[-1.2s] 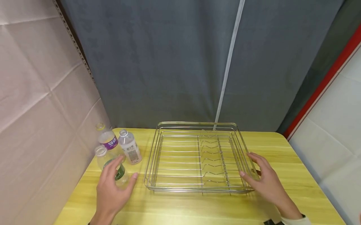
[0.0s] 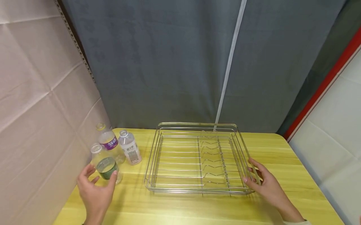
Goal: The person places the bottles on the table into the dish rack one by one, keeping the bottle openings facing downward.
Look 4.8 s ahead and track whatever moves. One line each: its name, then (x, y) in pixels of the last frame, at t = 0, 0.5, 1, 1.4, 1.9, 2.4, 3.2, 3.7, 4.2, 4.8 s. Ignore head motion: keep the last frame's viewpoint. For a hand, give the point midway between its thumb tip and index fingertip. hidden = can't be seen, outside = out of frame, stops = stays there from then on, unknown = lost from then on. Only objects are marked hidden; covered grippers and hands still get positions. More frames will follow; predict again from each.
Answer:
clear bottle with green label: (107, 164) (106, 163) (106, 164) (106, 162) (109, 161) (115, 158) (130, 155) (147, 155) (166, 163) (183, 171)
left hand: (101, 171) (101, 167) (102, 167) (102, 166) (105, 164) (111, 163) (128, 157) (145, 157) (165, 163) (182, 174)
right hand: (247, 168) (249, 169) (248, 170) (249, 170) (250, 169) (251, 163) (243, 157) (237, 154) (225, 157) (210, 164)

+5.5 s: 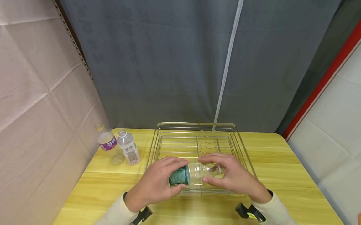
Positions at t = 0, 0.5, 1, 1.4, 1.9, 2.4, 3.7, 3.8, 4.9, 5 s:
clear bottle with green label: (188, 174) (189, 173) (193, 166) (194, 161) (193, 153) (191, 147) (184, 149) (183, 148) (179, 131) (180, 130)
left hand: (187, 176) (188, 176) (182, 166) (175, 156) (162, 147) (160, 146) (158, 142) (157, 141) (162, 118) (165, 116)
right hand: (200, 172) (202, 171) (208, 165) (211, 161) (213, 157) (210, 155) (203, 159) (205, 158) (232, 156) (235, 158)

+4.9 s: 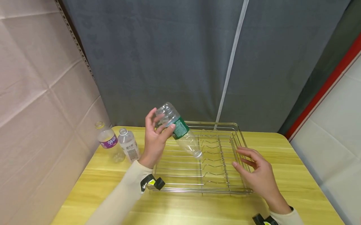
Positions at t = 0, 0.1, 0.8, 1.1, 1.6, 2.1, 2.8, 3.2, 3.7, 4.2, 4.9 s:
clear bottle with green label: (181, 131) (182, 130) (186, 127) (187, 128) (190, 131) stops
left hand: (164, 117) (167, 115) (175, 111) (179, 111) (185, 115) (188, 117) (189, 118) (189, 118) (187, 117) (185, 115) (174, 114)
right hand: (235, 157) (237, 158) (248, 164) (250, 166) (253, 170) (255, 173) stops

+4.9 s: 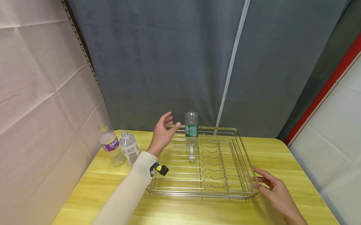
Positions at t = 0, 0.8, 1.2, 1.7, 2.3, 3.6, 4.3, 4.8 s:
left hand: (175, 117) (149, 130) (129, 137) (99, 149) (92, 155) (107, 151) (110, 149) (109, 147)

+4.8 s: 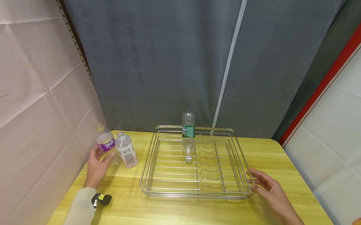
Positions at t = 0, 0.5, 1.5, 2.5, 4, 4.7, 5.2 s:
clear bottle with purple label: (108, 146) (104, 147) (97, 150) (128, 153) (178, 168) (184, 176) (186, 176)
left hand: (104, 148) (100, 150) (94, 154) (122, 153) (171, 171) (177, 177) (177, 177)
right hand: (251, 178) (252, 178) (256, 173) (248, 161) (205, 161) (192, 176) (192, 175)

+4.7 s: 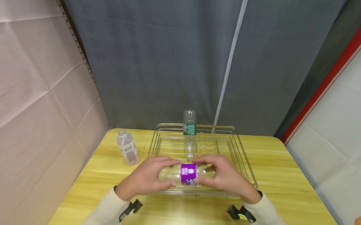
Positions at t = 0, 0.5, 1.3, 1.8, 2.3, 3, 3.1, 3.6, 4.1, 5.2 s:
clear bottle with purple label: (185, 174) (186, 174) (185, 163) (185, 152) (181, 153) (178, 153) (178, 153) (174, 149) (170, 145) (170, 134)
left hand: (179, 174) (179, 175) (165, 153) (154, 146) (152, 141) (154, 138) (154, 138) (152, 135) (151, 128) (160, 114)
right hand: (193, 174) (194, 173) (202, 164) (204, 158) (196, 163) (192, 164) (192, 164) (198, 163) (215, 162) (246, 170)

